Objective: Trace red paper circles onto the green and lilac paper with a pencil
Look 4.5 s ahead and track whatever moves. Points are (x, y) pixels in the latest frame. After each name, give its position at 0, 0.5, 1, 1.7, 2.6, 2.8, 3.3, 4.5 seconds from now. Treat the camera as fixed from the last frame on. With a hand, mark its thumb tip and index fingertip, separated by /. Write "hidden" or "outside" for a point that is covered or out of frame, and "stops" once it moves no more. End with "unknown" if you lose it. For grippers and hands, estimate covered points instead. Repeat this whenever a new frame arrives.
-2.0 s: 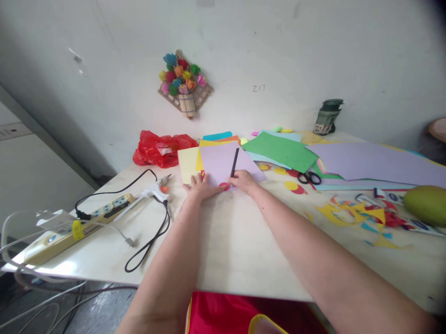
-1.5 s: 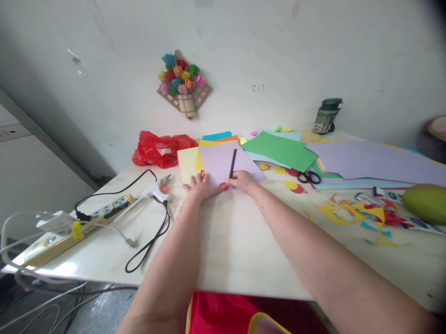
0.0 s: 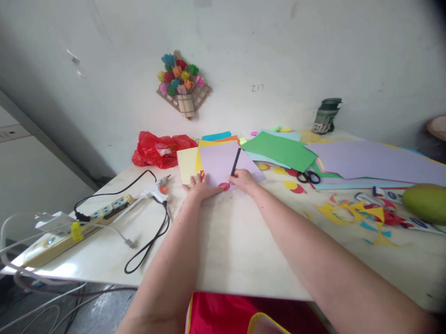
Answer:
right hand: (228, 178)/(229, 180) (225, 178)/(226, 180) (225, 180)/(227, 183) (219, 185)/(221, 184) stops

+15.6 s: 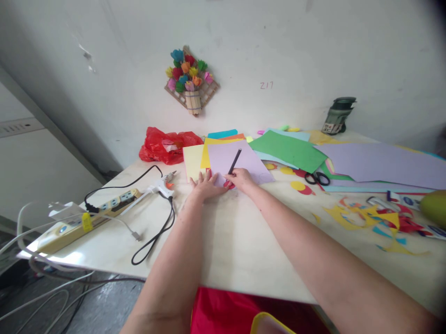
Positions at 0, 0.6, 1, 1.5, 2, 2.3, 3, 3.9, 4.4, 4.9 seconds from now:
black pencil: (234, 162) (235, 163) (235, 162) (237, 162) (238, 161) (240, 161) (244, 169) (239, 181) (235, 183) (234, 183)
red paper circle: (229, 185) (229, 185) (229, 185) (229, 185) (229, 185) (229, 185) (227, 182) (218, 178) stops
right hand: (223, 175)/(226, 178) (223, 175)/(226, 178) (224, 175)/(226, 176) (227, 174)/(228, 176) (229, 174)/(231, 176) (231, 172)/(232, 175) (239, 167)/(236, 166) (229, 176)/(227, 173) (225, 179)/(223, 177) (225, 180)/(223, 178)

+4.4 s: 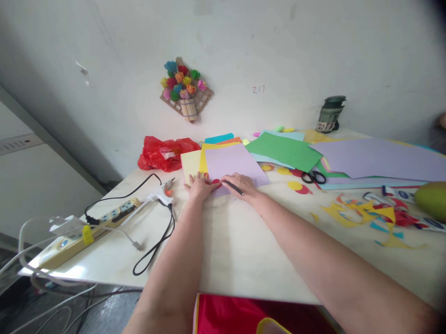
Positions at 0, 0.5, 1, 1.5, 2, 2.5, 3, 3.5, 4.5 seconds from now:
left hand: (219, 184)/(211, 187) (219, 183)/(207, 179) (219, 183)/(211, 179) (209, 182)/(206, 179) (210, 188)/(210, 187) (210, 187)/(209, 186) (212, 184)/(206, 181) (212, 183)/(205, 180) (218, 185)/(207, 183)

